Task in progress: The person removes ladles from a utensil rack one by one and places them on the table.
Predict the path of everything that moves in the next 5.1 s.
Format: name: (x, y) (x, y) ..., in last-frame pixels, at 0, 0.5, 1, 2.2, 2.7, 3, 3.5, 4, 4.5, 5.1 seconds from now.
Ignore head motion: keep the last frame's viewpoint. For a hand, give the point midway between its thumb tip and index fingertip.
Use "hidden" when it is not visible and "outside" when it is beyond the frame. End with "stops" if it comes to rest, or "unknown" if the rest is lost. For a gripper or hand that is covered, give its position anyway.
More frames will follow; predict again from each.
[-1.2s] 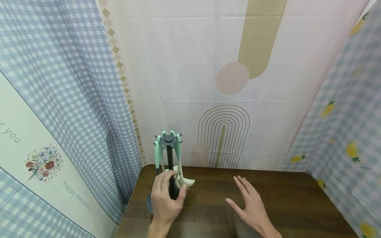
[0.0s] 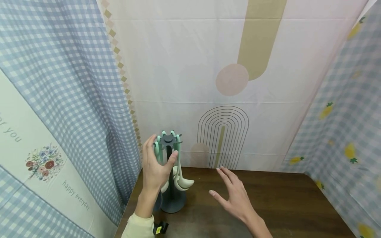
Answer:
white ladle with mint handle: (179, 167) (179, 167) (179, 167) (179, 167) (177, 170) (177, 170) (178, 170) (177, 172) (174, 173) (181, 172)
right hand: (215, 179) (206, 177) (197, 170) (181, 148) (177, 146) (177, 147) stops

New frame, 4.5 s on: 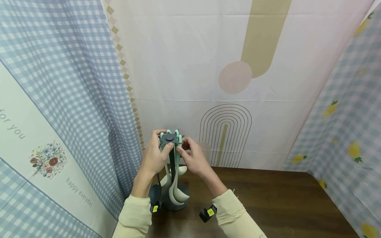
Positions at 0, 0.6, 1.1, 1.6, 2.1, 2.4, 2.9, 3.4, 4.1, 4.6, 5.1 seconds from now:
white ladle with mint handle: (176, 171) (184, 170) (186, 168) (185, 168) (188, 169) (185, 170) (185, 170) (185, 174) (188, 178) (190, 179) (193, 181)
right hand: (178, 146) (181, 146) (182, 145) (183, 145) (186, 140) (184, 141) (184, 143) (185, 149) (186, 154) (187, 155) (189, 157)

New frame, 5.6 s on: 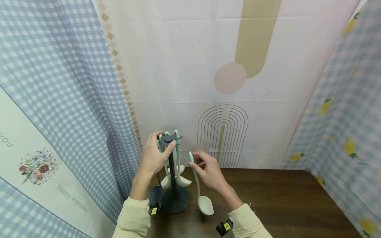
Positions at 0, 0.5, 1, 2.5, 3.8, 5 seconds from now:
white ladle with mint handle: (198, 183) (207, 189) (211, 193) (222, 201) (229, 203) (253, 205)
right hand: (190, 160) (197, 165) (201, 168) (211, 173) (221, 173) (245, 175)

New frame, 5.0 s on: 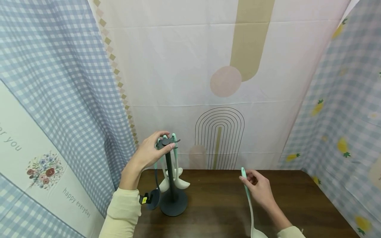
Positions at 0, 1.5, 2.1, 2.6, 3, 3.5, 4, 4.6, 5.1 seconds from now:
white ladle with mint handle: (251, 206) (280, 218) (289, 223) (290, 224) (290, 225) (290, 227) (289, 228) stops
right hand: (243, 175) (268, 185) (277, 190) (278, 195) (277, 198) (277, 201) (276, 203) (276, 207) (277, 209)

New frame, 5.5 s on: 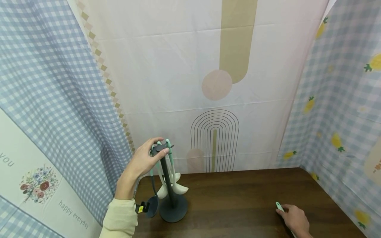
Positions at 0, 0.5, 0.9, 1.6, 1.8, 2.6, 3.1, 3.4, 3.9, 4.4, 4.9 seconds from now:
white ladle with mint handle: (291, 230) (284, 207) (284, 207) (282, 207) (282, 207) (279, 208) (290, 220) stops
right hand: (278, 209) (278, 211) (278, 211) (280, 210) (279, 210) (280, 211) (273, 201) (265, 191) (255, 179) (250, 175) (244, 173)

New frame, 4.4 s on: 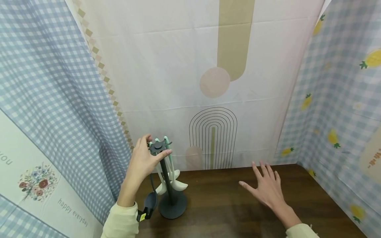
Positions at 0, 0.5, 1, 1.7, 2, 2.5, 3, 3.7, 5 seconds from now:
white ladle with mint handle: (173, 166) (173, 166) (173, 169) (173, 171) (174, 174) (174, 175) (174, 175) (174, 175) (176, 180)
right hand: (248, 171) (242, 170) (237, 170) (231, 171) (227, 169) (213, 163) (199, 159) (176, 151) (171, 157)

